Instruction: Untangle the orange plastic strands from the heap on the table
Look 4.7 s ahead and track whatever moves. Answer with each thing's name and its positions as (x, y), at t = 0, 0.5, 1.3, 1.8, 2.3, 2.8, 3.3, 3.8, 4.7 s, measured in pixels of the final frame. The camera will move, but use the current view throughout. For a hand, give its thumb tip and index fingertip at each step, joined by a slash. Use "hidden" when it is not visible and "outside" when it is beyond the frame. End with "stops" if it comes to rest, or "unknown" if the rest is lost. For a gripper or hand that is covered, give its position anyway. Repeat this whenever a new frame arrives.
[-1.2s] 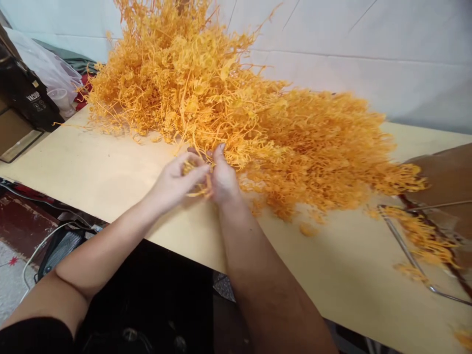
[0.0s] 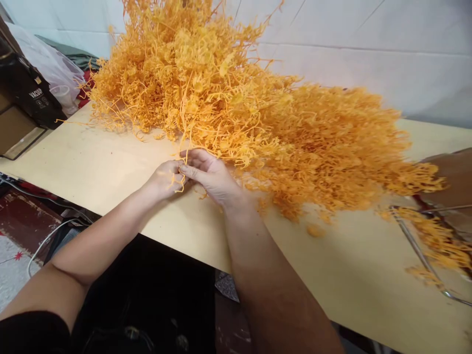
tangled heap of orange plastic strands: (186, 81) (189, 81) (204, 73) (198, 69) (192, 65) (185, 74) (183, 76) (180, 79) (179, 84)
curly orange plastic strand: (178, 179) (176, 176) (173, 259) hidden hidden hidden hidden hidden hidden
left hand: (196, 174)/(198, 176) (182, 179)/(182, 192) (194, 248)/(172, 267) (403, 176)/(385, 175) (238, 151)/(246, 138) (166, 110)/(174, 108) (181, 167)/(188, 169) (181, 186)/(180, 176) (200, 187)/(192, 179)
right hand: (180, 168)/(182, 157) (176, 161)/(183, 171) (188, 153)/(189, 156) unknown

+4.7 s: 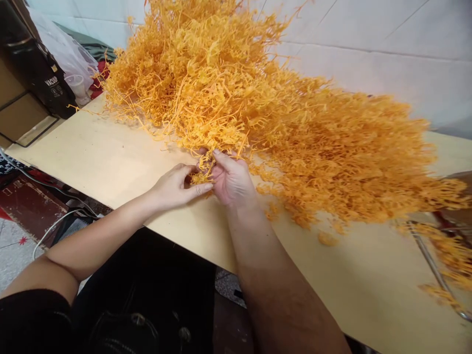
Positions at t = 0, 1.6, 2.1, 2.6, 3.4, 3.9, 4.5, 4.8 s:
tangled heap of orange plastic strands: (201, 77) (203, 79) (211, 77) (208, 83) (211, 76) (212, 69) (210, 74) (209, 72)
small orange plastic tuft: (201, 174) (200, 172) (220, 238) (191, 180) (206, 207) (189, 161) (195, 155) (200, 168)
left hand: (212, 186)/(203, 177) (213, 180)/(209, 186) (218, 235)/(206, 244) (198, 176)/(204, 173) (211, 206)/(203, 212) (206, 142)/(206, 155) (202, 152)/(199, 155) (202, 173)/(195, 182)
right hand: (214, 149)/(215, 150) (214, 141)/(214, 147) (225, 147)/(237, 153) (206, 149)/(208, 152) (221, 152)/(230, 154) (203, 155)/(215, 152) (204, 151)/(210, 155) (209, 146)/(217, 162)

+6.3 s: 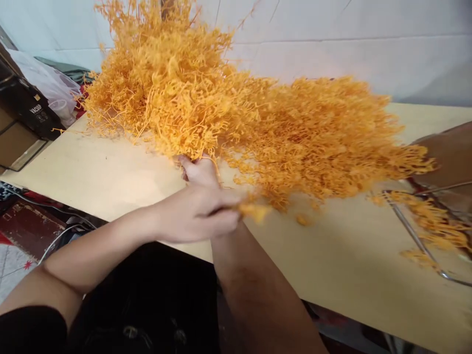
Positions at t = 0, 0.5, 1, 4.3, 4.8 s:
tangled heap of orange plastic strands: (173, 87) (168, 86) (162, 85) (137, 106) (148, 98)
left hand: (242, 222)/(227, 239) (303, 135)/(296, 145) (167, 104)/(167, 85) (146, 174)/(142, 138) (146, 140)/(150, 120)

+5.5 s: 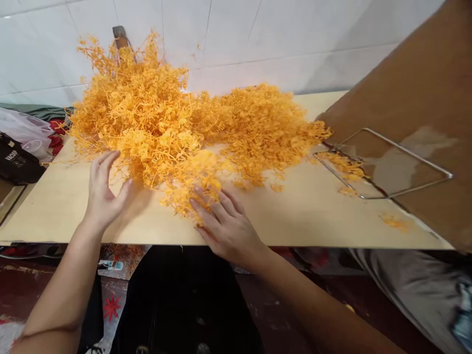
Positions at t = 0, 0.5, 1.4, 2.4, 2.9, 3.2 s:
tangled heap of orange plastic strands: (136, 120) (139, 124) (133, 127) (137, 132) (138, 128) (137, 127)
left hand: (136, 184)/(122, 153) (161, 184)/(158, 183) (141, 182)/(137, 185) (171, 201)/(172, 198) stops
right hand: (198, 224)/(191, 201) (215, 229)/(209, 213) (229, 176)/(229, 161) (260, 138)/(257, 133) (218, 190)/(221, 192) (221, 209)/(224, 203)

